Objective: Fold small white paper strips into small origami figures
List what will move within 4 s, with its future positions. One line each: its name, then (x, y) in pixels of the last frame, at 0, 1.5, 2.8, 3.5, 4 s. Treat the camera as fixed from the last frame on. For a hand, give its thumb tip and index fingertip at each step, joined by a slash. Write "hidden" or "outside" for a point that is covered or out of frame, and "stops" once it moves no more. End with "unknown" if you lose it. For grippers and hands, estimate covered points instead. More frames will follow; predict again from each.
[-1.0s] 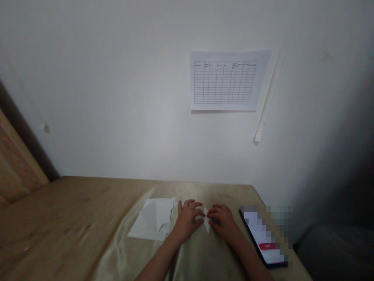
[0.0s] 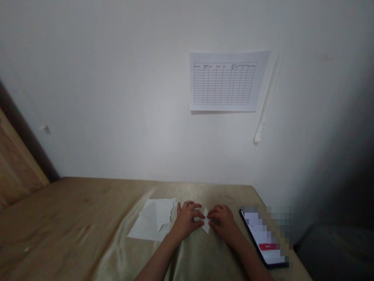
left hand: (203, 224)/(205, 220) (206, 234)/(205, 229) (206, 231)/(207, 229) (207, 230)/(207, 228) (205, 228)/(207, 226)
right hand: (211, 222)/(206, 220) (213, 226)/(210, 225) (214, 226)/(210, 225) (211, 231)/(211, 227) (210, 233)/(210, 224)

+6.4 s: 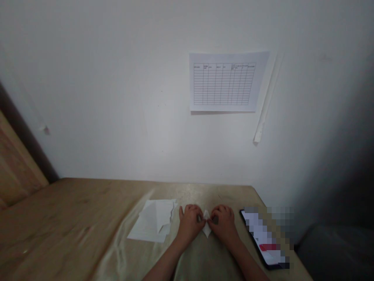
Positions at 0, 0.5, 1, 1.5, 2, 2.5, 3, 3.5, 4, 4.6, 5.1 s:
left hand: (203, 220)/(203, 220) (202, 222)/(204, 216) (203, 222)/(205, 218) (202, 222)/(205, 216) (202, 222)/(204, 218) (203, 231)/(205, 220) (206, 235)/(205, 219) (208, 233)/(206, 217) (209, 239)/(205, 215) (208, 241)/(205, 217) (206, 217)/(208, 214)
right hand: (209, 220)/(211, 221) (212, 221)/(210, 216) (212, 222)/(210, 218) (212, 221)/(210, 218) (212, 221)/(209, 218) (215, 226)/(209, 220) (213, 225)/(209, 220) stops

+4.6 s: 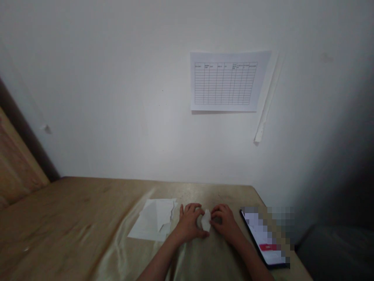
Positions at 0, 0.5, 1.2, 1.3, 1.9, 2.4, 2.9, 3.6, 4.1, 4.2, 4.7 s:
left hand: (208, 240)/(205, 216) (206, 217)/(208, 213) (207, 215)/(208, 213) (210, 222)/(208, 215) (206, 219)/(206, 214) (205, 215)/(205, 215) (205, 217)/(205, 213) (206, 217)/(205, 215) (205, 212)/(205, 213) (206, 212)/(206, 212) (201, 213)/(204, 211)

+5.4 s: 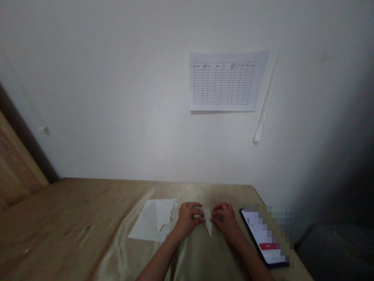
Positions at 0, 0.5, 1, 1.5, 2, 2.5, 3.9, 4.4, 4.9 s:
left hand: (205, 221)/(205, 218) (206, 222)/(204, 220) (205, 222)/(203, 221) (207, 236)/(204, 219) (206, 229)/(203, 221) (200, 217)/(201, 215) (202, 224)/(209, 213) (204, 223)/(208, 211) (205, 221)/(206, 207)
right hand: (213, 219)/(211, 219) (211, 220)/(210, 220) (211, 221)/(210, 220) (212, 221)/(210, 220) (212, 221)/(210, 220) (210, 223)/(210, 220) stops

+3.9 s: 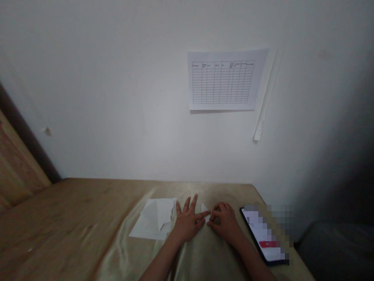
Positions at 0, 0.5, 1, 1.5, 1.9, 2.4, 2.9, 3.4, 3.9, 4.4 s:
left hand: (202, 222)/(209, 211) (204, 221)/(209, 210) (205, 220)/(206, 206) (206, 216)/(204, 201) (203, 220)/(206, 203) (206, 220)/(211, 212) (206, 219)/(210, 211) (205, 216)/(208, 208) (203, 210)/(205, 202) (202, 215)/(203, 205)

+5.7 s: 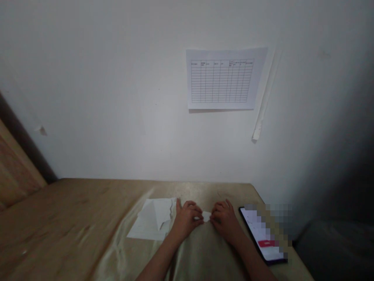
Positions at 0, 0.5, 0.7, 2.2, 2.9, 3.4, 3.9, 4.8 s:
left hand: (204, 221)/(205, 221) (204, 220)/(205, 219) (204, 220)/(205, 220) (202, 215)/(203, 217) (202, 216)/(203, 217) (201, 216)/(202, 216) (202, 217)/(203, 213) (197, 220)/(202, 213)
right hand: (212, 219)/(210, 222) (210, 219)/(207, 222) (210, 219)/(207, 221) (209, 215)/(208, 217) (209, 215)/(209, 217) (209, 215)/(210, 217) (208, 215)/(209, 214) (212, 216)/(208, 214)

